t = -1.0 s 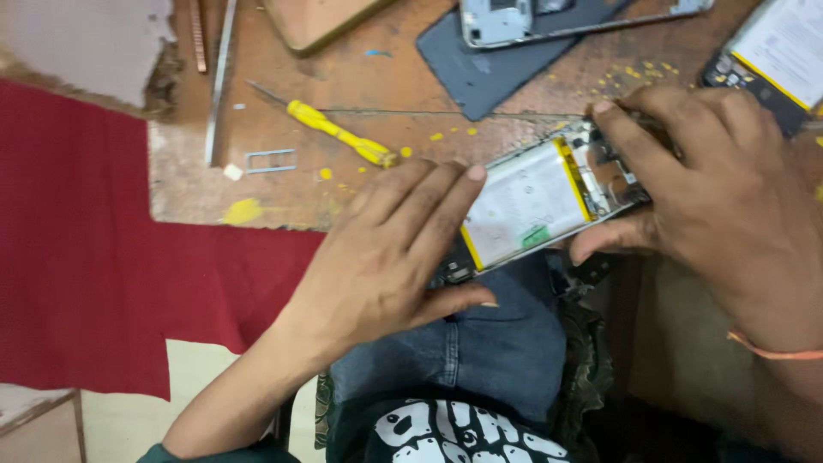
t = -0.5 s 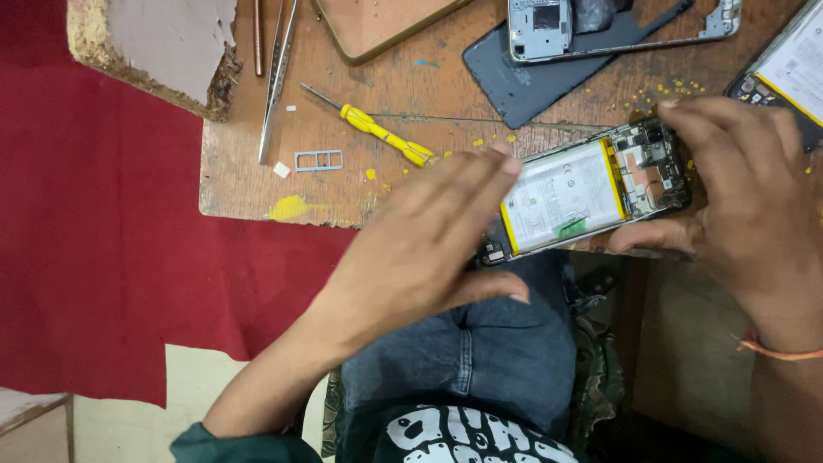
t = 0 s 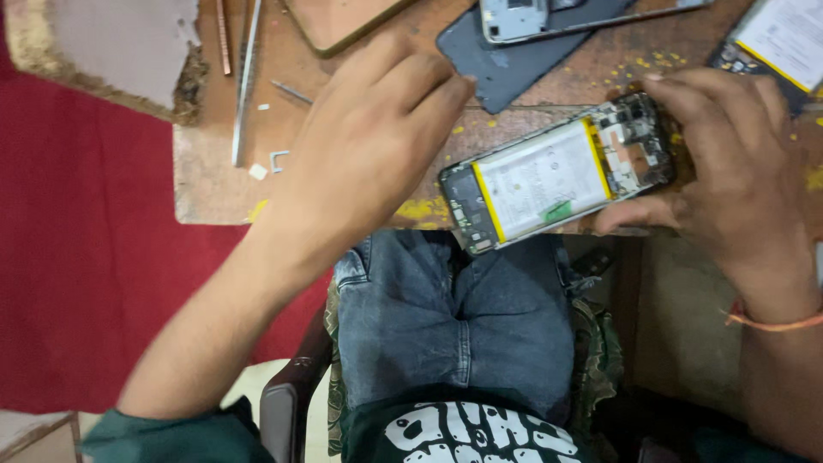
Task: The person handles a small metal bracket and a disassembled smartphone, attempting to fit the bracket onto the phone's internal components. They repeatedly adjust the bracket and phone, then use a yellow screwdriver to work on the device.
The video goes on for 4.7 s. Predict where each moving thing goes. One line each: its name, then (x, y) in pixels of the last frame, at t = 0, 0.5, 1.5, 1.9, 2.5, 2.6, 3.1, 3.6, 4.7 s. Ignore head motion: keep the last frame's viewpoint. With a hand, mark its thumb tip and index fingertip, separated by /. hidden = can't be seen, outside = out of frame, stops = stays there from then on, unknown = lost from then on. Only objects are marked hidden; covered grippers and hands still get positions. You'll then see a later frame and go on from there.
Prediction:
disassembled smartphone with green battery sticker: (556, 174) (610, 172) (532, 176) (532, 176) (532, 176) (532, 176) (532, 176) (532, 176) (579, 134)
yellow screwdriver: (298, 96) (298, 96) (298, 96) (313, 94) (364, 85) (376, 85) (556, 80) (558, 72) (536, 74)
left hand: (436, 123)/(457, 80) (500, 93)/(496, 76) (259, 131)/(268, 98) (339, 161)/(349, 117) (381, 103)/(365, 69) (389, 105)/(378, 72) (561, 90)/(582, 57) (568, 83)/(595, 49) (568, 109)/(563, 81)
right hand: (599, 226)/(657, 86) (598, 255)/(670, 100) (632, 170)/(663, 88) (537, 100)/(522, 77) (519, 91)/(517, 70) (532, 93)/(523, 72) (612, 152)/(605, 115) (606, 171)/(585, 134) (591, 200)/(621, 136)

